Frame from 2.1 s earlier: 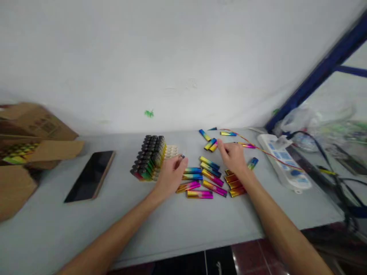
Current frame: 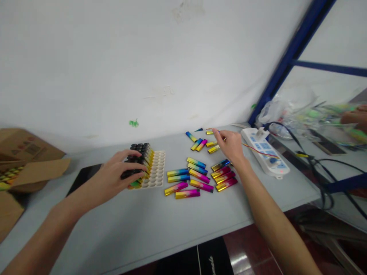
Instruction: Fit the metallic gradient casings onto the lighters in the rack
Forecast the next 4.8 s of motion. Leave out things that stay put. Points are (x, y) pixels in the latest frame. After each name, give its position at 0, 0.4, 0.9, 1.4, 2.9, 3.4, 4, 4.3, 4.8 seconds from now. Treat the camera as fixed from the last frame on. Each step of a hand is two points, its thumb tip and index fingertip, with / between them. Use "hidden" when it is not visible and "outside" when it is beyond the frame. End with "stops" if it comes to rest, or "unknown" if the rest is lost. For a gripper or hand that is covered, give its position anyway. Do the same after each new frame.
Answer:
gold lighter: (212, 144) (212, 144) (206, 146) (199, 148) (162, 165) (163, 167) (165, 170) (154, 173) (142, 179)
left hand: (145, 170)/(145, 171) (174, 165)/(176, 160) (218, 148)/(217, 149) (201, 150)/(203, 148) (169, 164)/(164, 175) (173, 163)/(168, 179) (176, 165)/(167, 176) (161, 173)/(157, 174) (146, 178)/(146, 177)
right hand: (213, 129)/(222, 143) (233, 121)/(233, 140) (236, 121)/(232, 125) (237, 121)/(232, 127) (213, 132)/(213, 139) stops

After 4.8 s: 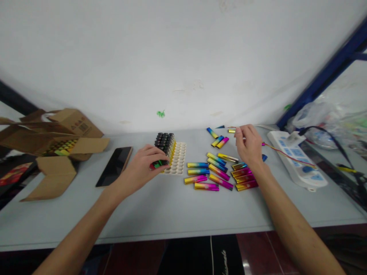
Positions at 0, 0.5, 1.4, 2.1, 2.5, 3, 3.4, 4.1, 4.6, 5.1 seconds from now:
gold lighter: (228, 158) (228, 158) (229, 155) (187, 153) (183, 155) (184, 155) (186, 155) (163, 162) (163, 166) (165, 167)
left hand: (171, 163)/(169, 163) (170, 166)/(167, 163) (233, 157)/(232, 155) (195, 151)/(186, 164) (189, 154)/(183, 164) (192, 153)/(184, 165) (195, 156)/(192, 161) (164, 161)/(163, 158) (163, 167)/(164, 167) (180, 164)/(185, 160)
right hand: (237, 129)/(235, 137) (244, 126)/(241, 135) (252, 124)/(248, 132) (242, 127)/(240, 136) (237, 129)/(236, 139) (235, 130)/(235, 139) (235, 131)/(234, 138) (234, 131)/(234, 140) (234, 131)/(235, 140) (253, 123)/(252, 134)

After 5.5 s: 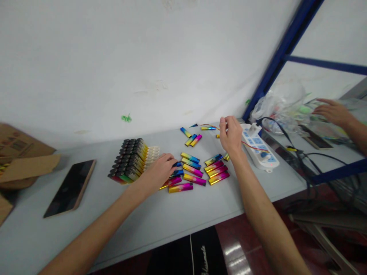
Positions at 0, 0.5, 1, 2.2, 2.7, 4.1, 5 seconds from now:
blue-gold gradient lighter: (175, 165) (168, 154) (160, 164) (145, 138) (148, 142) stops
blue-gold gradient lighter: (176, 173) (176, 173) (176, 173) (176, 173) (176, 173) (170, 160) (155, 166)
left hand: (177, 166)/(178, 166) (176, 153)/(172, 151) (162, 151)/(164, 170) (150, 139)/(151, 139) (150, 142)/(152, 142) (176, 163)/(177, 161) (162, 157)/(159, 172)
right hand: (221, 119)/(221, 128) (214, 121)/(216, 131) (206, 126)/(208, 136) (204, 127)/(206, 136) (205, 126)/(207, 135) (203, 127)/(207, 137) (201, 129)/(204, 139)

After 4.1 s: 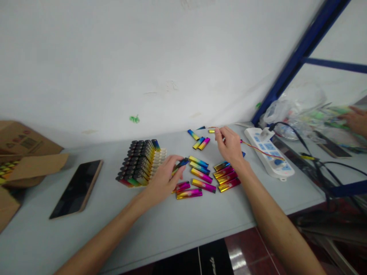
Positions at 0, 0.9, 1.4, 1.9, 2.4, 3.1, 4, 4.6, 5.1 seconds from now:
blue-gold gradient lighter: (180, 164) (165, 170) (161, 150) (155, 146) (155, 147) hidden (155, 147) stops
blue-gold gradient lighter: (198, 162) (198, 162) (198, 162) (198, 162) (198, 162) (198, 162) (179, 153) (171, 162) (169, 152)
left hand: (185, 167)/(186, 165) (172, 161)/(169, 177) (172, 151)/(170, 151) (155, 147)/(157, 148) (154, 148)/(157, 148) (171, 147)/(174, 142) (187, 154)/(186, 157) (175, 156)/(173, 168) (176, 146)/(175, 147)

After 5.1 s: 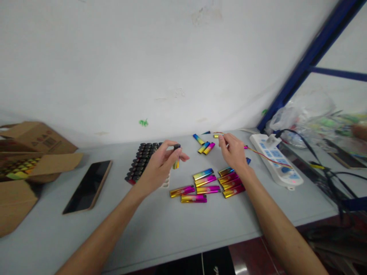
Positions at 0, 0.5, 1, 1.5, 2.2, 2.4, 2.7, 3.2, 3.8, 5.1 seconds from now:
blue-gold gradient lighter: (176, 155) (162, 152) stops
blue-gold gradient lighter: (203, 174) (203, 174) (203, 174) (203, 174) (187, 162) (180, 166) (178, 169) (183, 166) (157, 149) (160, 155)
left hand: (183, 150)/(181, 151) (162, 153)/(164, 152) (162, 153)/(165, 151) (189, 163)/(191, 159) (196, 163)/(193, 166) (191, 162)/(184, 176) (187, 166)/(181, 177) (195, 162)/(187, 175) (164, 144)/(163, 146) (162, 156)/(163, 155)

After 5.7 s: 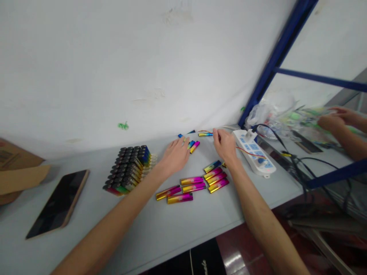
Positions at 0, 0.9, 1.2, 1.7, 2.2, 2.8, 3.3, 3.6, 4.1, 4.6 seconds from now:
blue-gold gradient lighter: (182, 138) (168, 155) (157, 172) (154, 175) (155, 174) (155, 174) (154, 172) (148, 161) (139, 164) (140, 163)
left hand: (189, 149)/(190, 140) (175, 156)/(176, 158) (163, 160)/(160, 178) (160, 166)/(159, 181) (160, 163)/(161, 179) (158, 164)/(160, 179) (157, 159)/(162, 175) (157, 157)/(156, 157) (143, 162)/(143, 159) (143, 162)/(143, 159)
right hand: (213, 130)/(215, 141) (207, 132)/(209, 144) (203, 135)/(208, 145) stops

